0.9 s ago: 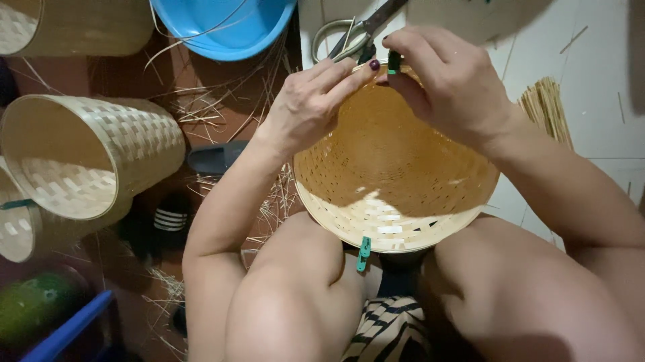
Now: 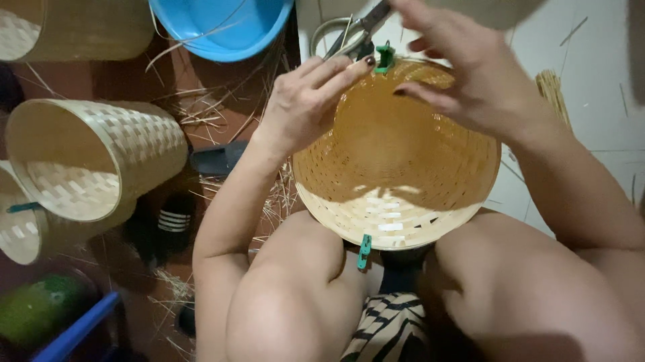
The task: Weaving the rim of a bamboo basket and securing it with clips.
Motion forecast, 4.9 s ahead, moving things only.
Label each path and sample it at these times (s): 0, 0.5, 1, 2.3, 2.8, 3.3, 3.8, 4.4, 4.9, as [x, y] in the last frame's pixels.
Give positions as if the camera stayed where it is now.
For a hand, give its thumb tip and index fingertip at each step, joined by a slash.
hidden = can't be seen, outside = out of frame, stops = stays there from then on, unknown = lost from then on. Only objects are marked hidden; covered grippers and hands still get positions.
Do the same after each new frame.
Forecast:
woven bamboo basket: [396, 156] [412, 128] [413, 133] [411, 147] [412, 144] [411, 146] [416, 145] [419, 104] [420, 116]
green plastic clip: [384, 57] [488, 35] [485, 62] [525, 132] [526, 127] [527, 129] [534, 140] [522, 165] [519, 172]
teal plastic clip: [364, 251] [330, 210] [323, 208] [300, 171] [300, 163] [297, 165] [305, 154] [332, 27] hidden
left hand: [337, 91]/[365, 63] [278, 88]/[290, 60] [324, 99]/[330, 65] [339, 88]/[358, 67] [345, 95]/[356, 66] [330, 95]/[352, 68] [316, 89]/[331, 55] [310, 153]/[298, 105] [319, 163]/[303, 101]
right hand: [399, 86]/[395, 14] [497, 71]/[498, 11] [442, 34]/[432, 15] [437, 57]/[422, 40] [431, 67]/[417, 52] [431, 65]/[416, 56] [446, 58]/[441, 52] [516, 45]/[513, 31] [534, 66]/[525, 50]

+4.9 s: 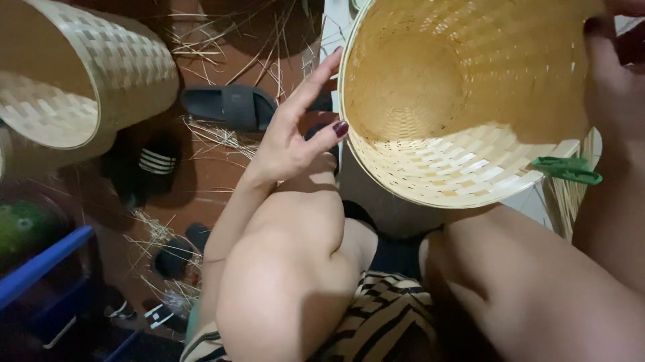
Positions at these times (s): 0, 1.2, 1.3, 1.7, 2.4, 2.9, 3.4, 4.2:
woven bamboo basket: [464, 90] [441, 120] [446, 117] [446, 113] [460, 118] [460, 119] [461, 115] [467, 120]
green plastic clip: [566, 169] [346, 203] [352, 200] [352, 196] [363, 200] [365, 202] [362, 195] [365, 202]
left hand: [344, 129]/[337, 52] [391, 39]/[424, 4] [385, 43]/[407, 11] [373, 43]/[392, 16] [377, 44]/[393, 24] [372, 49]/[392, 25] [356, 81]/[380, 32] [374, 75]/[384, 38]
right hand: [600, 49]/[595, 29] [472, 11]/outside [479, 6]/outside [499, 5]/outside [482, 14]/[455, 9] [477, 12]/[458, 13] [485, 16]/[459, 6] [471, 18]/[456, 17]

